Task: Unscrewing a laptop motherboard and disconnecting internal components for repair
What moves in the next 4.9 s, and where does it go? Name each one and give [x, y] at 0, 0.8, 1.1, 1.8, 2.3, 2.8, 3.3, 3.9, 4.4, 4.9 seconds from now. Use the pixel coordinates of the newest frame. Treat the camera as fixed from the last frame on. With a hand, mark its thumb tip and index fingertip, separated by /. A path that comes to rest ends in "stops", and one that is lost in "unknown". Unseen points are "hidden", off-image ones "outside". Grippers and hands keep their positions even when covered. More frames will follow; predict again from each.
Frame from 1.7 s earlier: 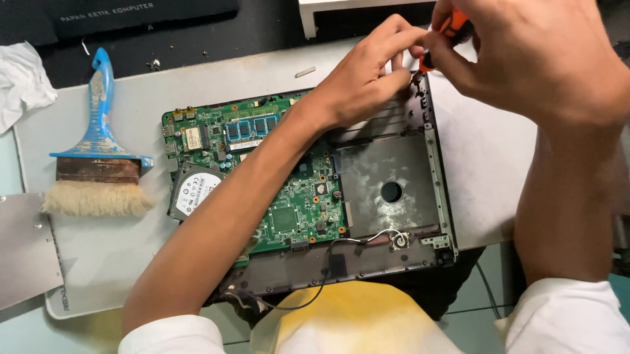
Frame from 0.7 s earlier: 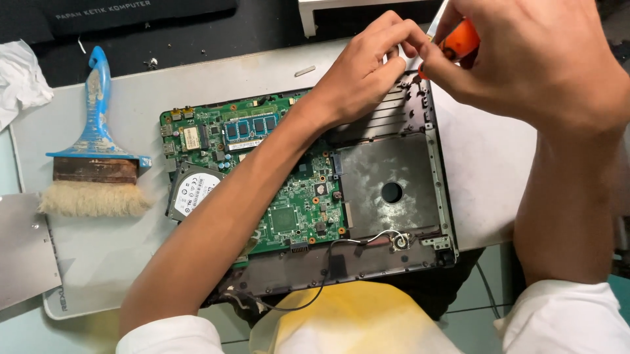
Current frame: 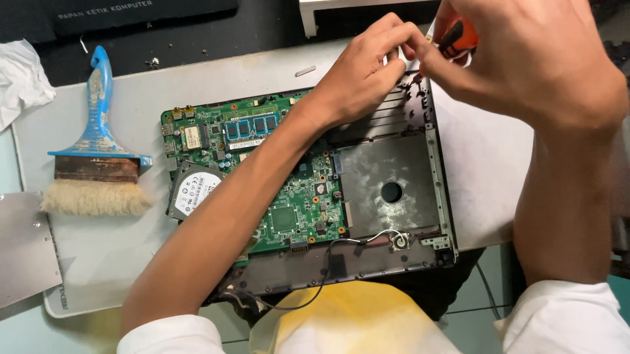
orange and black screwdriver: [452, 41] [436, 59] [433, 60] [432, 62] [422, 60] [456, 96] [491, 79] [442, 122] stops
left hand: [393, 63]/[425, 58] [389, 66]/[412, 63] [389, 63]/[408, 64] [389, 62]/[406, 63] [390, 61]/[410, 59] [386, 64]/[408, 66] [390, 64]/[408, 66] [389, 65]/[409, 67] [394, 66]/[405, 74] [396, 70]/[404, 86]
right hand: [429, 46]/[457, 24] [431, 71]/[433, 50] [426, 49]/[434, 32] [418, 33]/[440, 27] [413, 74]/[414, 50] [457, 111]/[460, 88] [481, 90]/[485, 63] [435, 124]/[437, 109] stops

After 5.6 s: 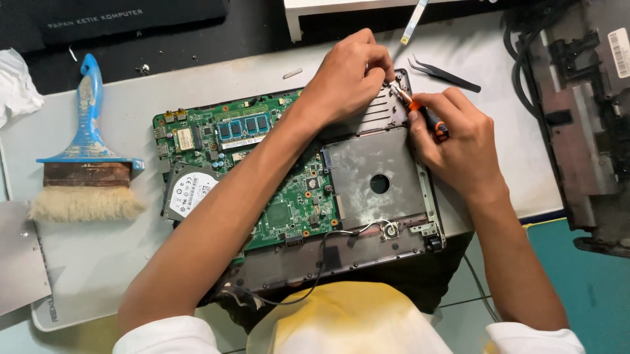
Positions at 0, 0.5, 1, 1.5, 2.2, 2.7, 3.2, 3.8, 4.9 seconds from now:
orange and black screwdriver: [421, 112] [418, 112] [469, 76] [457, 81] [441, 85] [436, 85] [435, 86] [440, 84] [435, 91]
black curved tweezers: [446, 76] [446, 76] [446, 76] [445, 77] [422, 96] [413, 97] stops
left hand: [377, 69]/[387, 83] [377, 68]/[386, 81] [376, 68]/[386, 80] [370, 62]/[383, 67] stops
right hand: [417, 116]/[415, 100] [415, 115]/[413, 100] [462, 90]/[463, 62] [426, 89]/[440, 69] [413, 98]/[417, 105] [409, 98]/[421, 106] [408, 98]/[419, 104] [416, 96]/[416, 105] [407, 99]/[420, 110]

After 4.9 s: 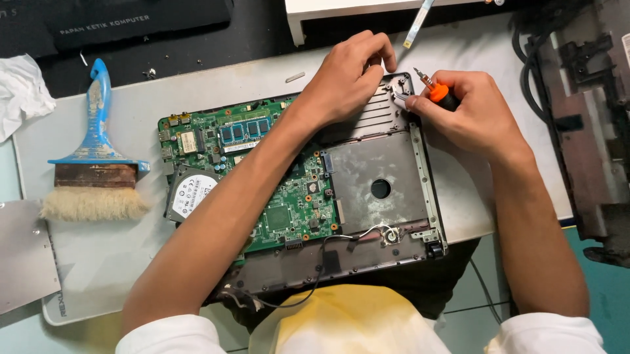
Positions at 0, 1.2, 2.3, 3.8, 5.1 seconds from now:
right hand: [413, 103]/[426, 113] [416, 99]/[425, 114] [421, 89]/[425, 107] [415, 97]/[416, 89] [416, 104]/[412, 89]

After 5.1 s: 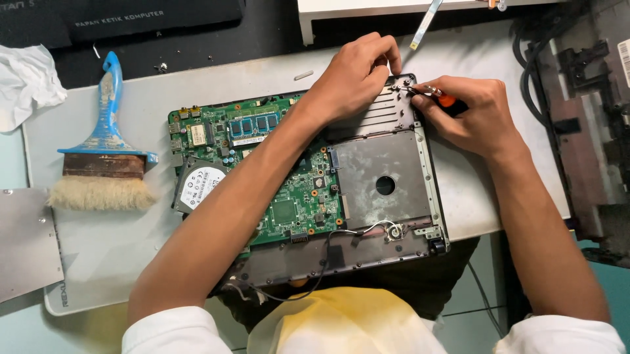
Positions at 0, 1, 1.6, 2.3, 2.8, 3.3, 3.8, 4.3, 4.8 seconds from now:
orange and black screwdriver: [447, 100] [456, 94] [448, 101] [446, 102] [445, 102] [440, 100] [458, 94] [444, 102] [442, 98]
left hand: [380, 68]/[393, 72] [390, 75]/[395, 81] [385, 72]/[395, 80] [387, 71]/[398, 80] [385, 68]/[399, 76] [381, 65]/[399, 71] outside unknown

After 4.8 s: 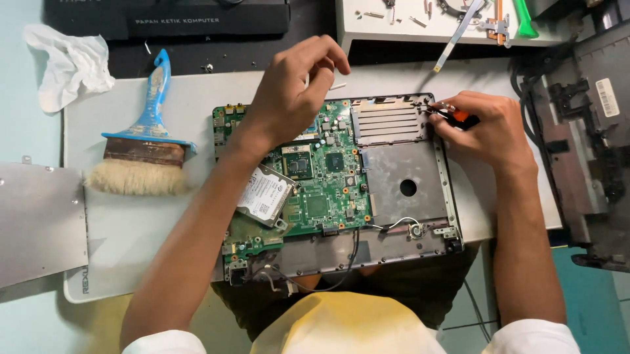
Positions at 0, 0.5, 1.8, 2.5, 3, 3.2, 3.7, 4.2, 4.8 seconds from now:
orange and black screwdriver: [460, 116] [460, 112] [407, 81] [401, 81] [389, 84] [390, 86] [391, 85] [386, 83] [391, 93]
black curved tweezers: [446, 114] [447, 108] [386, 82] [381, 83] [373, 82] [369, 81] [363, 76] [357, 78] [371, 75]
left hand: [325, 73]/[345, 76] [332, 87]/[344, 90] [351, 79]/[357, 60] [353, 78]/[357, 71] [354, 84]/[357, 74] [353, 83]/[354, 75] [355, 81]/[355, 72] [352, 85]/[350, 79] [361, 86]/[362, 74]
right hand: [439, 118]/[436, 102] [438, 113]/[438, 101] [378, 88]/[374, 84] [376, 86]/[368, 80] [378, 82]/[361, 66] [373, 85]/[364, 69] [370, 81]/[365, 77] [364, 85]/[361, 82] [379, 69]/[365, 73]

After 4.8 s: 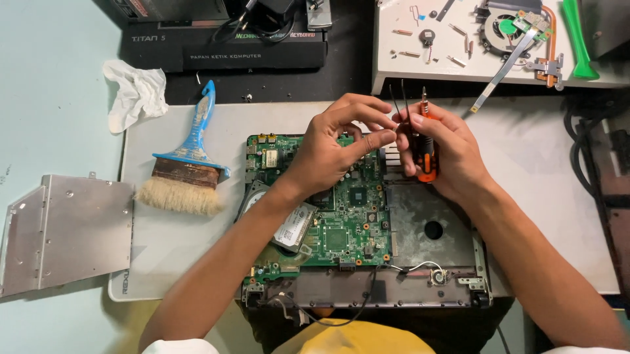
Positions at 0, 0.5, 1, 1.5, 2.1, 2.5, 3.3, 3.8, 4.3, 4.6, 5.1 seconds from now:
orange and black screwdriver: [426, 140] [420, 132] [429, 144] [422, 153] [423, 133] [419, 136] [421, 138] [438, 128] [422, 121] [424, 133] [421, 138]
black curved tweezers: [407, 120] [374, 125] [373, 136] [379, 145] [368, 112] [376, 123] [381, 130] [381, 126] [366, 114] [365, 111] [370, 120]
left hand: [394, 135]/[396, 123] [391, 127]/[393, 120] [385, 134]/[390, 128] [389, 145]/[395, 128] [377, 110]/[379, 96] [385, 117]/[388, 102] [387, 126]/[390, 114] [389, 134]/[396, 120] [376, 113]/[383, 103] [374, 110]/[380, 98] [381, 122]/[386, 107]
right hand: [415, 115]/[400, 117] [394, 129]/[394, 126] [400, 128]/[396, 127] [402, 138]/[398, 138] [396, 135]/[395, 127] [391, 139]/[392, 134] [394, 150]/[397, 144] [423, 134]/[408, 123] [418, 137]/[410, 109] [417, 145]/[409, 122] [418, 151]/[404, 127]

